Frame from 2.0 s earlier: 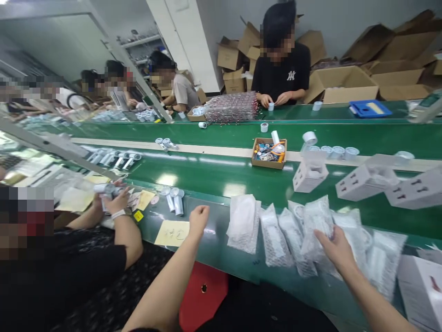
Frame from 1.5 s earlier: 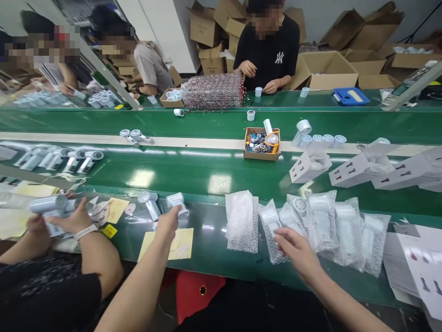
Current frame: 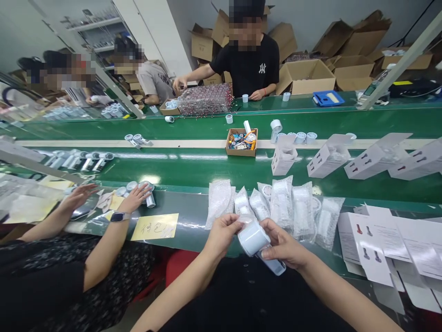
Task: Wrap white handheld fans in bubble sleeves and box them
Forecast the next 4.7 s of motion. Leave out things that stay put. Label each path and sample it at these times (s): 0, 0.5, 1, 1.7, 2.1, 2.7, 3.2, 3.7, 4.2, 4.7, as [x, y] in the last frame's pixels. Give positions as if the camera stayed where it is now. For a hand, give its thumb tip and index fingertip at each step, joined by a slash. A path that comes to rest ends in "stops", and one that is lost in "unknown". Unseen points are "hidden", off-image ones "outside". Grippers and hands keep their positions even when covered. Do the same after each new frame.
white handheld fan: [259, 244] [261, 253] [268, 252] [265, 249] [271, 251] [273, 252] [284, 244] [267, 197] [269, 201] [269, 201]
bubble wrap sleeve: [245, 219] [250, 223] [236, 211] [247, 205] [251, 210] [249, 214] [282, 243] [269, 201] stops
white handheld fan: hidden hidden [195, 220] [195, 220] [195, 220] [195, 220] [195, 220] [211, 216] [228, 212] [237, 228]
left hand: [246, 221]/[242, 221] [251, 225]/[243, 220] [248, 222]/[248, 224] [237, 224]/[242, 222] [241, 227]/[245, 228] [260, 228]/[265, 229] [263, 244]/[272, 251] unknown
right hand: [263, 257]/[260, 234] [269, 268]/[264, 242] [261, 249]/[257, 226] [257, 234]/[262, 228] [262, 234]/[269, 230] [271, 234]/[276, 239] [292, 224]/[283, 241] [267, 203]/[269, 191] [231, 200]/[225, 208] [236, 224]/[235, 221]

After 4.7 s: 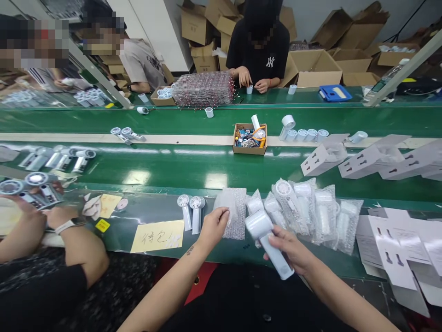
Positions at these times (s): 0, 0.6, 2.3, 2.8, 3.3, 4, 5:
white handheld fan: [268, 242] [281, 256] [384, 301] [367, 224] [327, 213] stops
bubble wrap sleeve: [227, 207] [249, 235] [392, 296] [367, 228] [327, 216] stops
white handheld fan: [196, 213] [196, 213] [196, 213] [196, 213] [207, 212] [259, 251] [301, 260]
bubble wrap sleeve: [238, 216] [238, 216] [238, 216] [238, 216] [238, 216] [232, 213] [253, 219]
left hand: [227, 213]/[230, 212] [252, 236]/[247, 234] [375, 278]/[387, 289] [250, 215]/[251, 216] [213, 216]/[211, 226] [234, 231]/[238, 234] [271, 253]/[275, 254]
right hand: [269, 238]/[261, 232] [279, 252]/[272, 240] [415, 265]/[406, 284] [364, 223]/[374, 206] unknown

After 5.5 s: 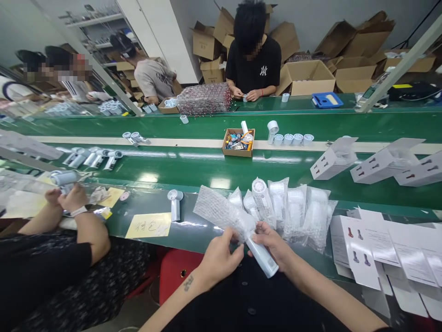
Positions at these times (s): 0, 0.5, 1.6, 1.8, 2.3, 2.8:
white handheld fan: [258, 247] [251, 254] [239, 202] [242, 201] hidden hidden
bubble wrap sleeve: [222, 212] [224, 217] [240, 207] [244, 204] hidden hidden
left hand: [240, 243]/[237, 241] [239, 244]/[246, 247] [226, 227]/[222, 235] [218, 219]/[213, 229] outside/[230, 331] outside
right hand: [252, 236]/[253, 224] [242, 248]/[243, 227] [240, 219]/[251, 196] [244, 214]/[249, 197] unknown

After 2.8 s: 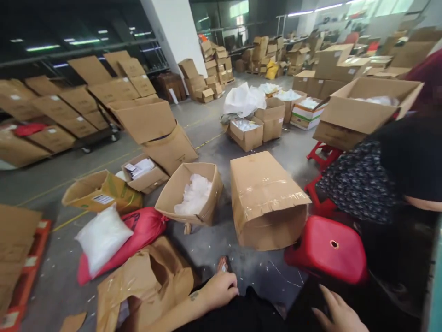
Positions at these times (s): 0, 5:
left hand: [235, 291]/[238, 296] outside
right hand: [319, 307]/[315, 288] outside

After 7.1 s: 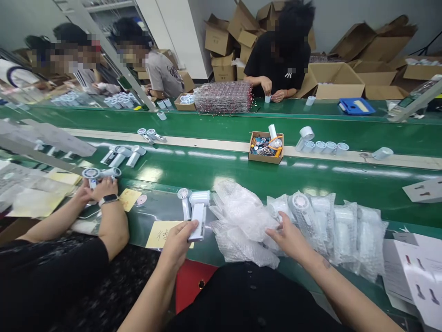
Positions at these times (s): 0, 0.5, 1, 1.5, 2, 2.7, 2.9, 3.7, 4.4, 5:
white handheld fan: [198, 214] [288, 232] [282, 256] [299, 266] [298, 271] [299, 279] [306, 282] [318, 273] [366, 328] [356, 256]
bubble wrap sleeve: hidden [239, 202] [265, 229] [268, 226] [271, 226] [274, 210] [274, 209] [297, 223] [373, 318] [357, 253]
left hand: [200, 221]/[196, 234] [235, 202]/[231, 206] [265, 234]/[269, 237] [273, 241]/[264, 230] [279, 257]/[269, 251] [274, 264]/[286, 268] [280, 274]/[299, 278] [302, 268]/[305, 275] [353, 290]/[342, 305] [215, 192]/[212, 201]
right hand: [268, 229]/[276, 214] [294, 219]/[285, 220] [297, 250]/[276, 238] [317, 276]/[291, 258] [317, 282]/[291, 255] [306, 278]/[293, 251] [313, 278]/[305, 257] [336, 260]/[329, 252] outside unknown

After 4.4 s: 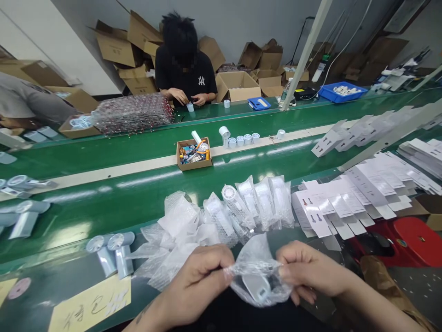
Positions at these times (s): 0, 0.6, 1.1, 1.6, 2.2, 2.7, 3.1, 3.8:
white handheld fan: [257, 281] [263, 222] [266, 199] stops
bubble wrap sleeve: [258, 270] [264, 219] [266, 199] stops
white handheld fan: [122, 253] [122, 253] [135, 222] [208, 221] [212, 216] [222, 247] [230, 254] [233, 257]
bubble wrap sleeve: hidden hidden [169, 208] [182, 214] [179, 189] [196, 223] [199, 214] [205, 208]
bubble wrap sleeve: hidden hidden hidden hidden [160, 159] [171, 169] stops
left hand: [231, 261]/[228, 279] [126, 228]/[125, 240] [136, 227]/[127, 244] [174, 189]/[171, 191] [166, 198]/[175, 196] [205, 240]/[204, 242] [197, 237]/[200, 240] [195, 231]/[199, 229]

